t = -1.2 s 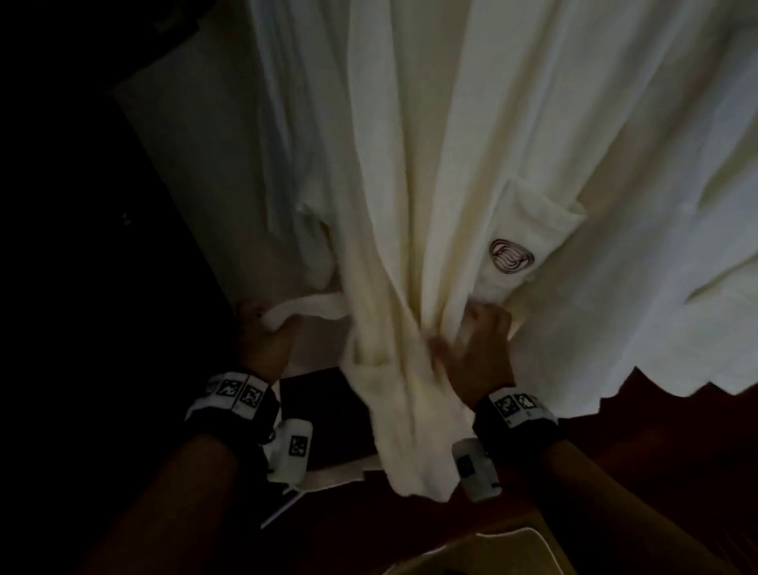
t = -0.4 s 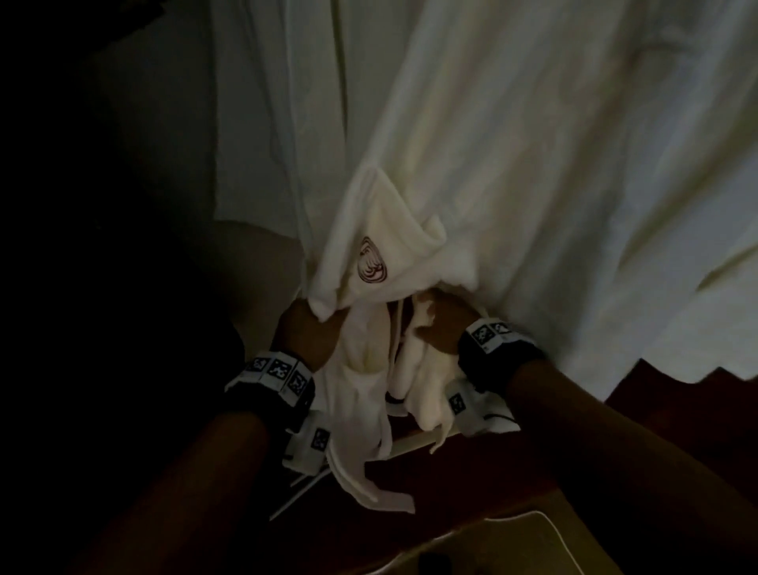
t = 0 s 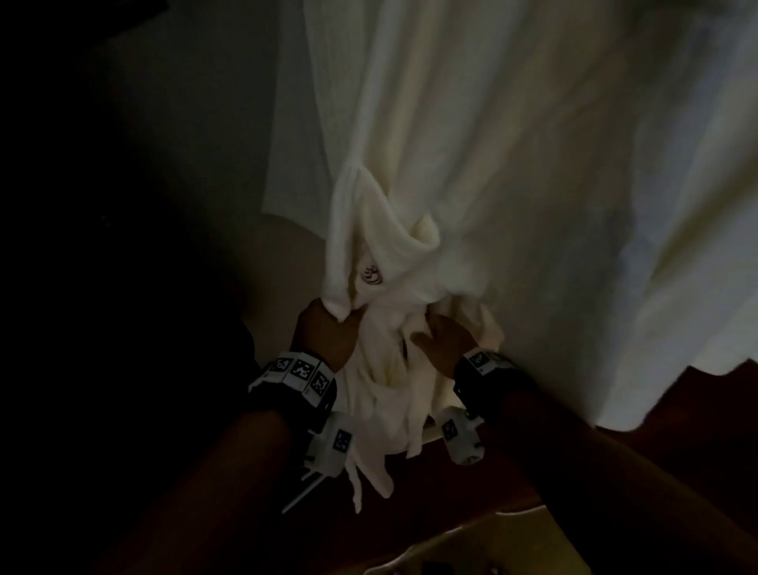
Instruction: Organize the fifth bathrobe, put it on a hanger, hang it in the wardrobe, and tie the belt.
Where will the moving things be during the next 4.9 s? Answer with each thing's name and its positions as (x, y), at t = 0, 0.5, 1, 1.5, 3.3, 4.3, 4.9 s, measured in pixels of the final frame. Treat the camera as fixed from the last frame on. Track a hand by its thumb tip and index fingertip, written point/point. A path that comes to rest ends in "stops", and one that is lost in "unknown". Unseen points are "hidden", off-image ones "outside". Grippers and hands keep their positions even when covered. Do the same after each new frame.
white bathrobe belt: (379, 368) (398, 379) (376, 433) (372, 418) (360, 381) (426, 378) (490, 428)
right hand: (411, 335)/(428, 319) (412, 377)/(376, 335) (378, 446)/(408, 444) (374, 431)/(409, 418) (369, 345)/(365, 352) (468, 452)/(477, 438) outside/(637, 552)

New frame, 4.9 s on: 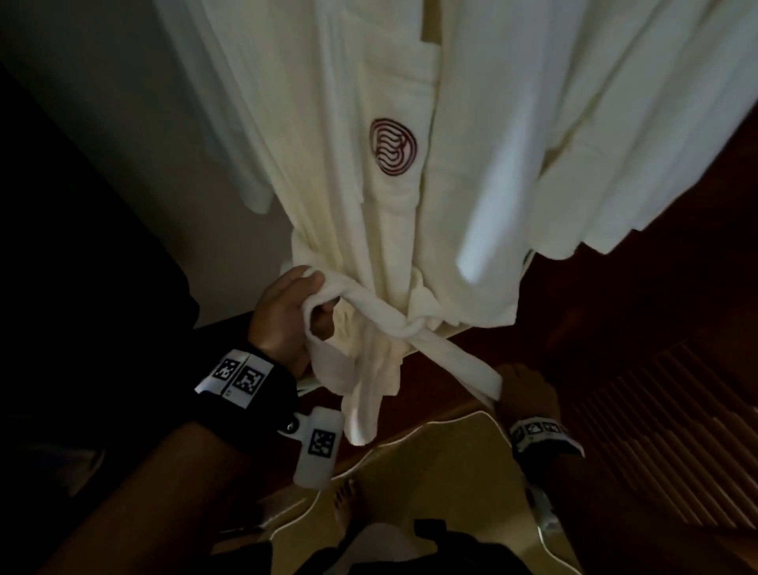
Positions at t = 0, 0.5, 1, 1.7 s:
white bathrobe belt: (397, 322) (386, 301) (296, 200) (298, 224)
right hand: (500, 413)/(504, 396) (469, 425)/(475, 406) (317, 241)/(315, 220) (363, 229)/(381, 227)

